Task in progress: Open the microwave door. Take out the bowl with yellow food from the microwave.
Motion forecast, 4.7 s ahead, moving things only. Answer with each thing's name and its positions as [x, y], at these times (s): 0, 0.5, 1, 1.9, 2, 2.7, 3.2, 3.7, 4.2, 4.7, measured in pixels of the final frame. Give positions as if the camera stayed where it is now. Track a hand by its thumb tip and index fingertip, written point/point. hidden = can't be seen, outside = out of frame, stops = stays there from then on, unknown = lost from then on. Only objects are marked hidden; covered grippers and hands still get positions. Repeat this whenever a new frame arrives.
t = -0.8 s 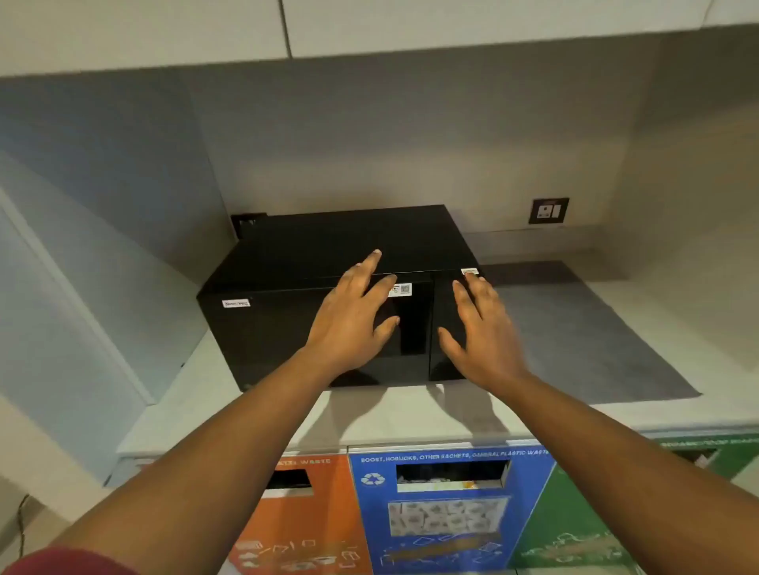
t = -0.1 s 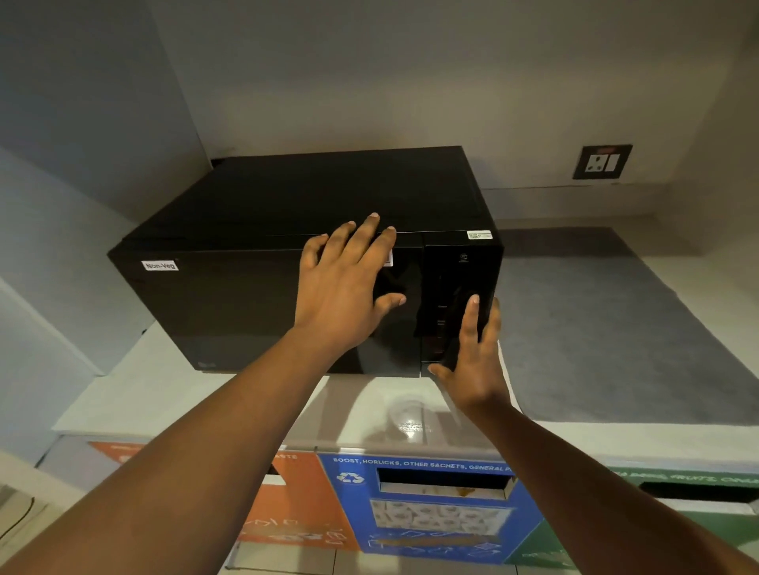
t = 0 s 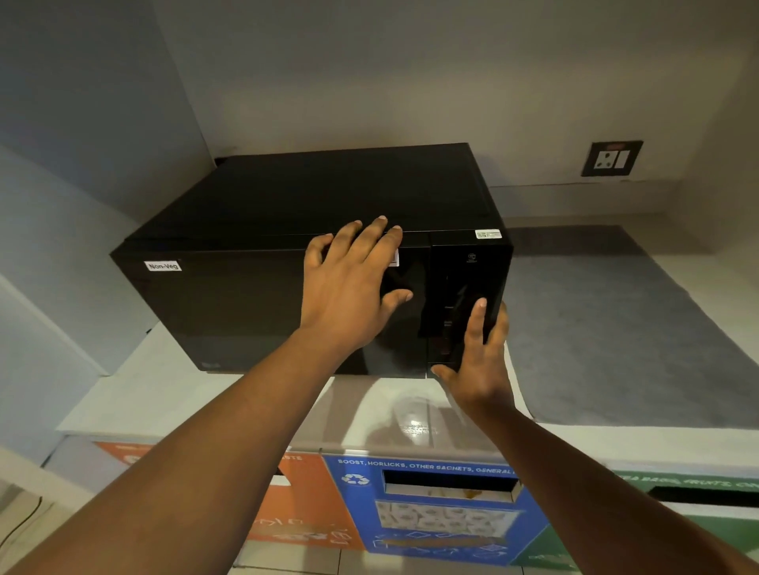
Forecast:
black microwave door: [288, 311] [286, 312] [280, 341] [123, 471] [98, 475] [16, 487] [134, 351] stops
glass bowl of yellow food: hidden hidden hidden [313, 274] [313, 274] [313, 274] [313, 274] [313, 274] [314, 280] [311, 317]
left hand: [407, 287]/[391, 226] [406, 291]/[390, 232] [369, 267]/[367, 302] [95, 380]/[50, 300] [63, 377]/[45, 301] [64, 341]/[58, 272] [215, 305]/[217, 285] [272, 263]/[286, 259] [284, 271]/[296, 268] [274, 300]/[286, 302]
right hand: [433, 367]/[480, 298] [427, 359]/[478, 301] [437, 346]/[478, 278] [388, 274]/[412, 234] [388, 274]/[411, 235] [387, 277]/[407, 231] [340, 302]/[339, 280] [341, 262]/[334, 262] [333, 265]/[326, 266] [346, 296]/[343, 288]

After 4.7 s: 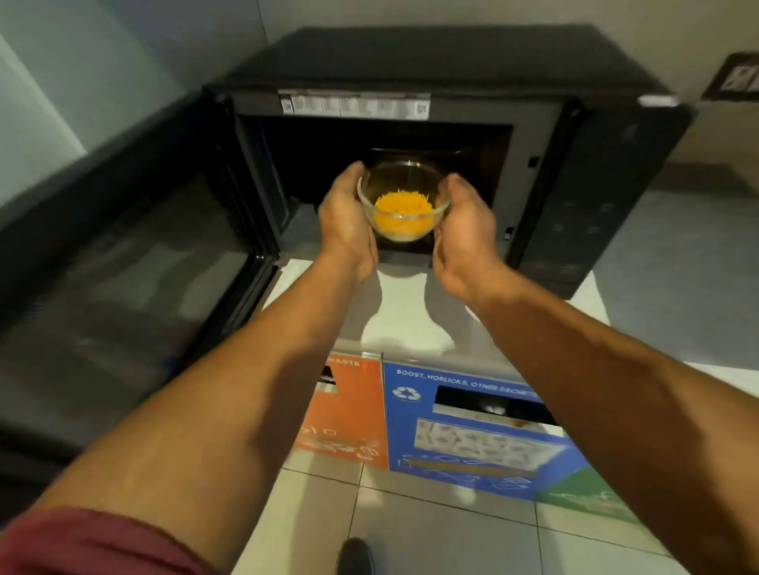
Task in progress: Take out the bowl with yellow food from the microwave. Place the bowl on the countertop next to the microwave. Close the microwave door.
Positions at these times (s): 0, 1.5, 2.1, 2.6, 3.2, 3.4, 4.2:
black microwave door: [107, 296] [107, 296] [107, 296] [107, 296] [107, 296] [107, 296] [200, 303]
glass bowl of yellow food: [404, 203] outside [758, 281] stops
left hand: [368, 173]/[384, 176] outside [739, 247]/[725, 244] [730, 246]/[710, 238] outside [473, 68]/[487, 56] [202, 147]/[205, 137]
right hand: [446, 182]/[440, 175] outside outside outside outside [661, 110]/[665, 80] [587, 131]/[594, 96]

